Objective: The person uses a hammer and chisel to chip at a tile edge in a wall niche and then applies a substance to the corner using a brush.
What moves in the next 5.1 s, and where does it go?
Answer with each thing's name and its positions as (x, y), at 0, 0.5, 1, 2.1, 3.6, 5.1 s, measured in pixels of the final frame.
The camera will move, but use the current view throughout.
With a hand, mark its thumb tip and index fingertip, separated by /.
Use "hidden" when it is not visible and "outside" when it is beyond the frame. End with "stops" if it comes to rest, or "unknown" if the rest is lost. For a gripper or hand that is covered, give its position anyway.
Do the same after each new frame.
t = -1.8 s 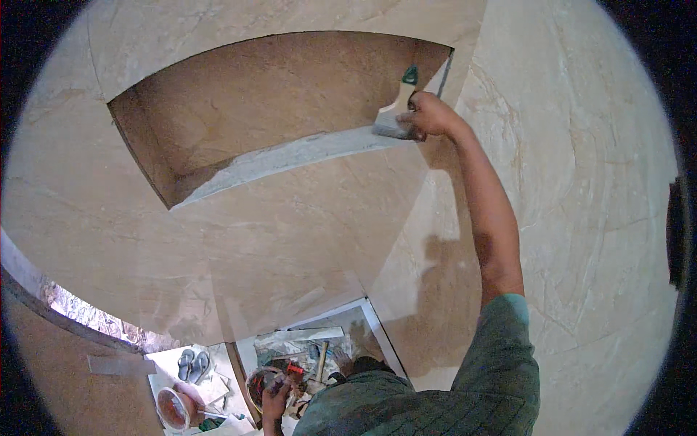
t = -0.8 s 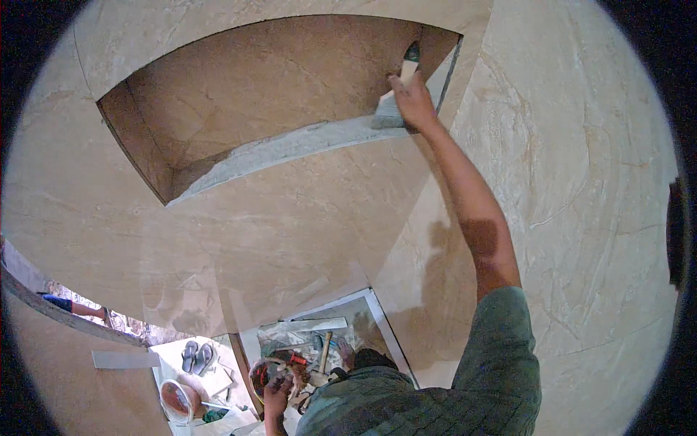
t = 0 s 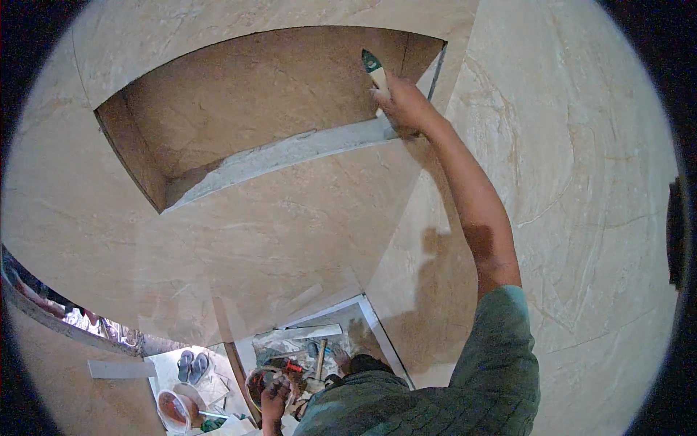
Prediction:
wide paintbrush with green-tipped wooden handle: (384, 96) (388, 95) (347, 107) (400, 101) (401, 92) (320, 349)
left hand: (286, 386)/(285, 381) (287, 389)/(287, 385) (286, 385)/(287, 381) (283, 390)/(282, 384) (279, 395)/(279, 393) outside
right hand: (370, 91)/(377, 76) (374, 85)/(386, 78) (340, 100)/(353, 94) (407, 105)/(407, 90) (394, 103)/(400, 88) (315, 351)/(313, 346)

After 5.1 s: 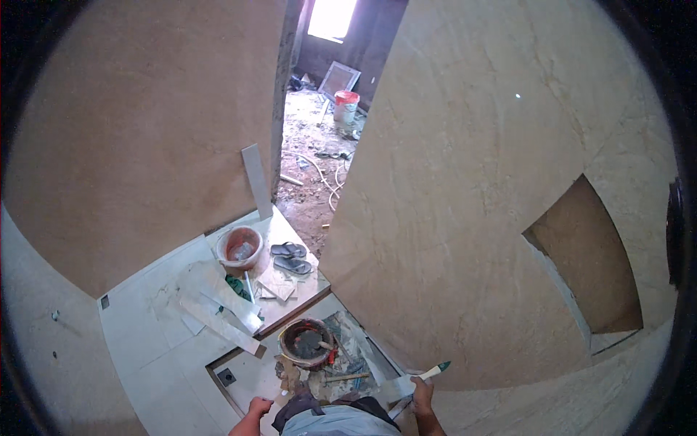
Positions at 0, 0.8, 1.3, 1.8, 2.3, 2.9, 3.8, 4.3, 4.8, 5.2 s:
wide paintbrush with green-tipped wooden handle: (414, 381) (591, 376) (608, 325) (611, 329) (615, 331) (617, 347) (610, 320) (611, 327) (609, 327) (613, 332)
left hand: (273, 401)/(270, 406) (541, 210)/(540, 178) (564, 208)/(577, 188) (560, 201)/(572, 189) (556, 197)/(565, 185) stops
right hand: (412, 378)/(413, 375) (587, 366)/(588, 364) (610, 319)/(611, 332) (613, 320)/(613, 331) (614, 325)/(617, 336) (619, 334)/(618, 347) (615, 312)/(614, 323) (611, 322)/(617, 326) (609, 321)/(615, 327) (612, 326)/(617, 337)

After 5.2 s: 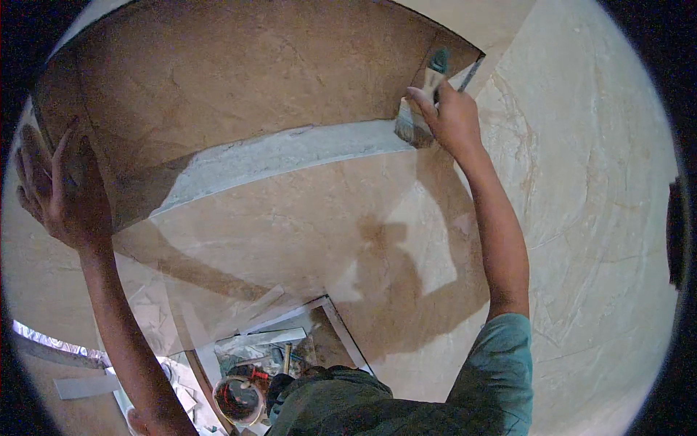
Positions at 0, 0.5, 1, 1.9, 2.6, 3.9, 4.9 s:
wide paintbrush with green-tipped wooden handle: (424, 102) (272, 105) (377, 93) (169, 101) (203, 103) (182, 117) (296, 81)
left hand: (82, 141)/(71, 122) (72, 142)/(66, 121) (73, 142)/(72, 125) (65, 154)/(54, 136) (68, 156)/(47, 144) stops
right hand: (411, 100)/(436, 101) (261, 121)/(275, 123) (359, 92)/(376, 95) (164, 127)/(197, 116) (171, 126)/(211, 111) (164, 126)/(188, 120) (264, 89)/(283, 74)

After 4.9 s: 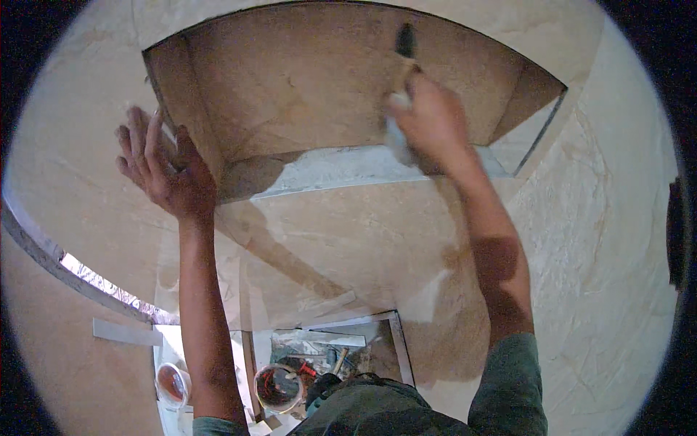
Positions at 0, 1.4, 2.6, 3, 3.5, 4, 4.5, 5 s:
wide paintbrush with green-tipped wooden handle: (402, 98) (374, 95) (417, 105) (468, 112) (451, 123) (493, 130) (489, 129) (499, 124)
right hand: (374, 102)/(390, 90) (381, 109)/(391, 99) (419, 105)/(433, 105) (465, 113)/(479, 108) (465, 128)/(469, 119) (493, 130)/(496, 117) (498, 134)/(503, 120) (499, 138)/(505, 129)

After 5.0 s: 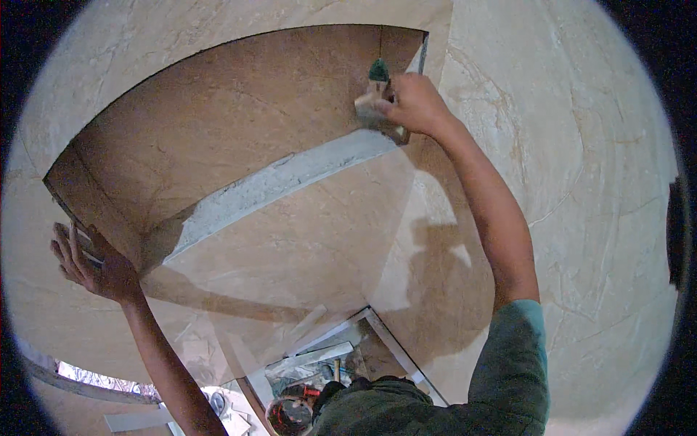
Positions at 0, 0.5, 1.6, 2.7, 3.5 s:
wide paintbrush with green-tipped wooden handle: (374, 100) (370, 105) (377, 96) (399, 110) (347, 113)
right hand: (377, 114)/(383, 102) (366, 106)/(375, 94) (364, 96)/(379, 84) (396, 112)/(407, 103) (361, 123)/(370, 110)

